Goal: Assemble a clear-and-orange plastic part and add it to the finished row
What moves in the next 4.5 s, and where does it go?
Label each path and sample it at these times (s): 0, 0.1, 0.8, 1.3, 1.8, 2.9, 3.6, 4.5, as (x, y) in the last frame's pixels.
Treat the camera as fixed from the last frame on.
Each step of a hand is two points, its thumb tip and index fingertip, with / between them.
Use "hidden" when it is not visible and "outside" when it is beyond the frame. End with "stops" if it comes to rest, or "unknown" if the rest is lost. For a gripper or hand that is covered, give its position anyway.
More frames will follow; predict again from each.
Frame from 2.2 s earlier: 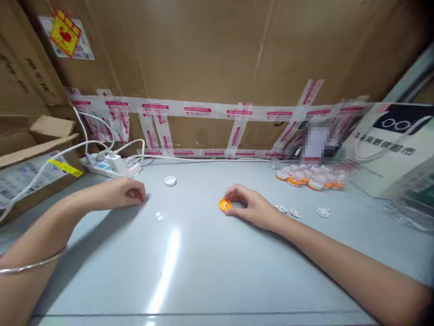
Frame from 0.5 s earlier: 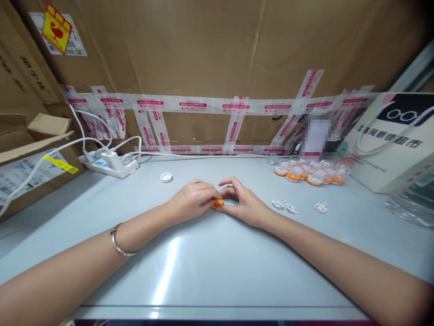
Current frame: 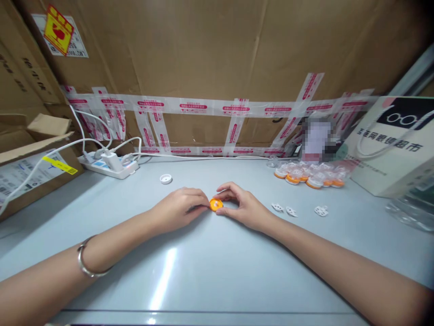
tiny white gear: (151, 211) (151, 211) (151, 211) (151, 211) hidden (160, 207) (211, 206) (209, 205)
left hand: (206, 208)/(214, 209) (204, 208)/(215, 206) (203, 209)/(218, 206) (202, 211)/(218, 209) (189, 194)/(198, 187) (154, 207)/(157, 209) (205, 204)/(205, 207) (197, 197)/(202, 200)
right hand: (217, 213)/(218, 195) (216, 213)/(216, 197) (217, 210)/(213, 204) (216, 210)/(212, 211) (217, 210)/(213, 210) (218, 214)/(213, 195) (217, 212)/(212, 199) (216, 212)/(212, 202)

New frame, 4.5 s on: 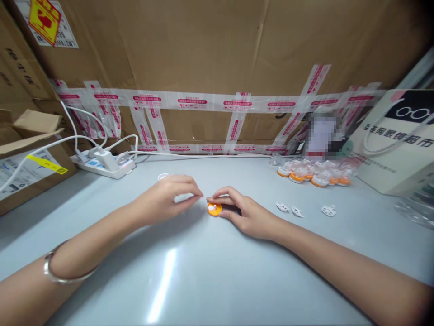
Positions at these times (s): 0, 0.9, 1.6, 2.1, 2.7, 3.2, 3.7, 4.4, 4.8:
white round plastic cap: (163, 177) (163, 177) (163, 177) (163, 177) (163, 177) (163, 177) (174, 181) (192, 189) (201, 197)
tiny white gear: hidden hidden (220, 205) (213, 210) (214, 212) (214, 212) stops
left hand: (198, 198)/(203, 201) (206, 210)/(212, 210) (213, 216)/(217, 207) (216, 220)/(211, 208) (217, 220)/(210, 208) (216, 220)/(208, 207) (190, 182)/(187, 188) (191, 184)/(190, 188) (203, 190)/(197, 197)
right hand: (219, 214)/(214, 202) (221, 218)/(213, 211) (226, 207)/(221, 209) (221, 213)/(216, 216) (224, 215)/(215, 217) (225, 216)/(219, 219) (231, 196)/(227, 198) (214, 227)/(214, 202) (214, 224)/(214, 210)

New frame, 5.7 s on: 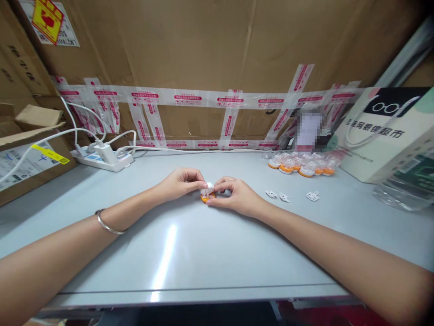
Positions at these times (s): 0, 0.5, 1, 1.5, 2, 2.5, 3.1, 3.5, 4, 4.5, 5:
orange round plastic base: (207, 197) (207, 196) (203, 195) (204, 194) (211, 180) (214, 177) (215, 178) (215, 179) (214, 180) (213, 181) (207, 185)
white round plastic cap: (207, 188) (207, 189) (206, 188) (203, 187) (203, 176) (209, 175) (209, 176) (210, 177) stops
left hand: (209, 185)/(205, 190) (209, 187)/(205, 191) (209, 188)/(204, 191) (207, 183)/(201, 188) (207, 171)/(202, 179) (212, 173)/(208, 179) (212, 174)/(206, 184) (212, 175)/(204, 186) (213, 176)/(206, 189) (214, 178)/(211, 186) (212, 187)/(214, 186)
right hand: (208, 203)/(204, 193) (208, 204)/(210, 192) (206, 207)/(211, 192) (203, 202)/(208, 192) (209, 183)/(206, 175) (217, 176)/(217, 176) (217, 177)/(218, 177) (217, 178)/(219, 178) (215, 179)/(215, 179) stops

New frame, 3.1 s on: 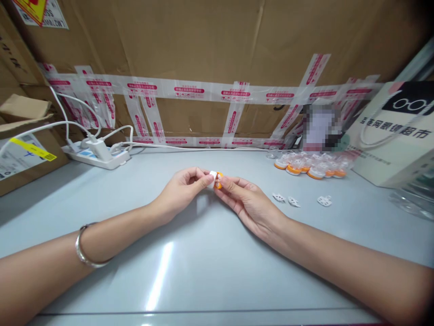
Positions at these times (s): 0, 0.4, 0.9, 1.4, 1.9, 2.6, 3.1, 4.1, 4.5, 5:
orange round plastic base: (218, 180) (219, 181) (217, 183) (216, 184) (209, 188) (202, 193) (204, 196) stops
white round plastic cap: (212, 178) (213, 180) (213, 182) (212, 183) (214, 182) (201, 188) stops
white perforated plastic frame: (324, 200) (324, 200) (324, 200) (324, 200) (324, 200) (324, 200) (326, 200) (209, 166) (211, 172) (199, 165)
left hand: (216, 176)/(208, 186) (215, 177)/(206, 189) (217, 178)/(208, 193) (218, 180)/(213, 189) (215, 191)/(217, 189) (203, 196)/(204, 179) (206, 199)/(209, 179) (206, 176)/(211, 156) (208, 179)/(214, 161) (197, 172)/(198, 157)
right hand: (221, 179)/(222, 179) (221, 180)/(223, 180) (219, 182)/(219, 182) (217, 181)/(218, 183) (218, 183)/(219, 184) (321, 158)/(326, 166) (338, 188)/(346, 185) (209, 167)/(212, 179) (209, 170)/(210, 185) (291, 203)/(291, 195)

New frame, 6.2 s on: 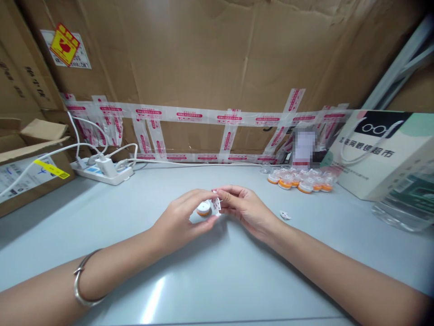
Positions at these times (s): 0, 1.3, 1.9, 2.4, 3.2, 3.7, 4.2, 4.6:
white perforated plastic frame: (214, 206) (215, 195) (214, 195) (212, 195) (214, 200) (201, 186) (201, 189) (213, 207)
small white plastic plate: (218, 203) (218, 194) (216, 193) (213, 193) (215, 200) (201, 186) (202, 189) (214, 207)
small white plastic plate: (285, 216) (285, 216) (285, 216) (285, 216) (285, 216) (285, 216) (270, 211) (217, 197)
left hand: (214, 215)/(220, 198) (215, 203)/(219, 189) (212, 202)/(217, 193) (212, 202)/(215, 196) (215, 211)/(216, 187) (202, 197)/(203, 177) (201, 197)/(204, 180) (212, 218)/(221, 200)
right hand: (217, 192)/(214, 192) (221, 188)/(216, 191) (214, 195)/(211, 193) (213, 194)/(207, 190) (215, 194)/(210, 203) (261, 177)/(265, 179) (267, 214)/(271, 210) (211, 197)/(207, 196)

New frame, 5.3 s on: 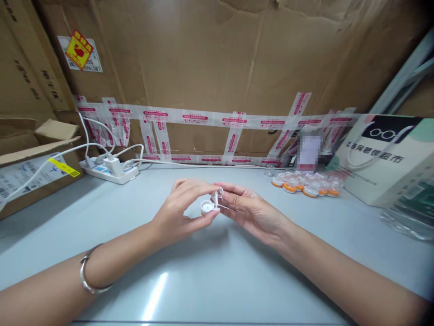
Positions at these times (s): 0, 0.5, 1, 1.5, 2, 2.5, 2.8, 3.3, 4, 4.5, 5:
white perforated plastic frame: (216, 199) (218, 194) (218, 196) (218, 195) (218, 199) (219, 194) (213, 194) (208, 199) (209, 201) stops
small white plastic plate: (216, 199) (218, 194) (219, 196) (219, 195) (218, 199) (220, 193) (214, 193) (208, 198) (209, 201) stops
small white plastic plate: (220, 193) (222, 192) (224, 193) (224, 194) (221, 197) (222, 192) (216, 193) (210, 198) (210, 201) stops
left hand: (214, 209)/(222, 191) (215, 203)/(224, 185) (215, 204)/(227, 186) (214, 204)/(224, 186) (214, 203)/(225, 188) (214, 196)/(217, 187) (216, 196)/(216, 195) (210, 198)/(212, 200) (210, 202)/(212, 204) stops
right hand: (223, 193)/(215, 185) (223, 193)/(219, 183) (222, 194)/(218, 185) (224, 190)/(222, 185) (221, 194)/(216, 190) (220, 191)/(215, 192) (214, 197)/(218, 199) (212, 201)/(211, 202) (214, 203)/(210, 205) (213, 205)/(209, 207) (209, 219)/(210, 200)

